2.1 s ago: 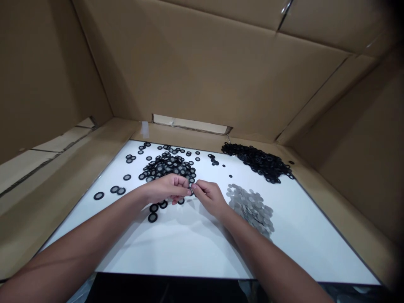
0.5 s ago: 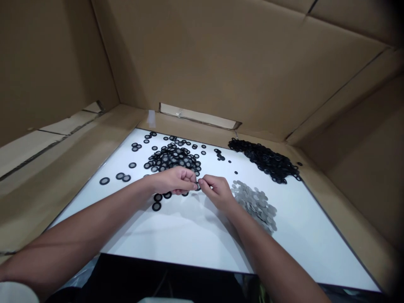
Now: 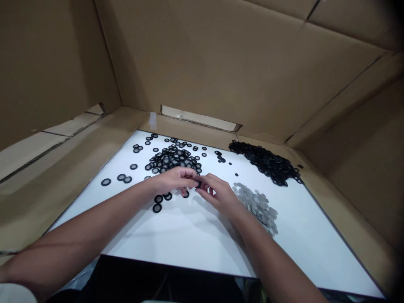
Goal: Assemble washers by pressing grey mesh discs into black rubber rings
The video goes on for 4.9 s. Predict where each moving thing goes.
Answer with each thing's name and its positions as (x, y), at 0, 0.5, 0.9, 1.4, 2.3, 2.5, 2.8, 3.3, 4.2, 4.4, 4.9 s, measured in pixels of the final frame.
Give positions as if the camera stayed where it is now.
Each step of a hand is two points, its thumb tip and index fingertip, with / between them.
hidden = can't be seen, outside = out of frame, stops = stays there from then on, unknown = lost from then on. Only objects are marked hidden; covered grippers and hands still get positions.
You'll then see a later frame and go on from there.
black rubber ring: hidden hidden hidden hidden hidden hidden hidden (260, 170) (254, 167) (227, 174) (214, 176)
pair of black rubber rings: hidden hidden hidden hidden hidden hidden hidden hidden (258, 168) (231, 176) (222, 180)
left hand: (200, 184)/(199, 185) (200, 187)/(202, 178) (201, 186)/(202, 178) (179, 150)/(182, 144) (180, 163)/(185, 170) (179, 163)/(184, 170) (180, 165)/(185, 171) (181, 165)/(185, 172) (181, 165)/(185, 173) (182, 166)/(186, 173) (199, 176)/(204, 176)
right hand: (199, 191)/(194, 180) (195, 191)/(197, 182) (194, 190)/(200, 182) (196, 189)/(201, 184) (264, 173)/(263, 170) (264, 171)/(266, 169) (261, 172)/(260, 169) (260, 171)/(259, 168) (252, 168)/(252, 165) (227, 178)/(225, 175) (213, 180)/(213, 174)

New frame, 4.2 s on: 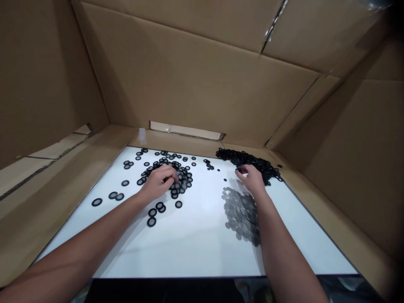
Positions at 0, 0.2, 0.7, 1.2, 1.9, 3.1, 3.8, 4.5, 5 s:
black rubber ring: (239, 171) (215, 181) (203, 183) (193, 182) (194, 187) (192, 183) (193, 188) stops
pair of black rubber rings: (243, 172) (220, 182) (211, 187) stops
grey mesh disc: hidden hidden hidden hidden (221, 241) (194, 185) (194, 189) stops
left hand: (173, 177)/(176, 183) (173, 177)/(177, 184) (190, 185)/(195, 184) (191, 183)/(191, 188) (193, 187)/(190, 191) (191, 185)/(193, 185) (194, 189)/(192, 191) stops
right hand: (238, 172)/(238, 170) (216, 184)/(214, 181) (203, 188)/(202, 182) (220, 220)/(214, 209) (222, 275)/(219, 245) (197, 184)/(197, 186) (195, 185)/(197, 190) (194, 187)/(198, 196) (196, 185)/(199, 199)

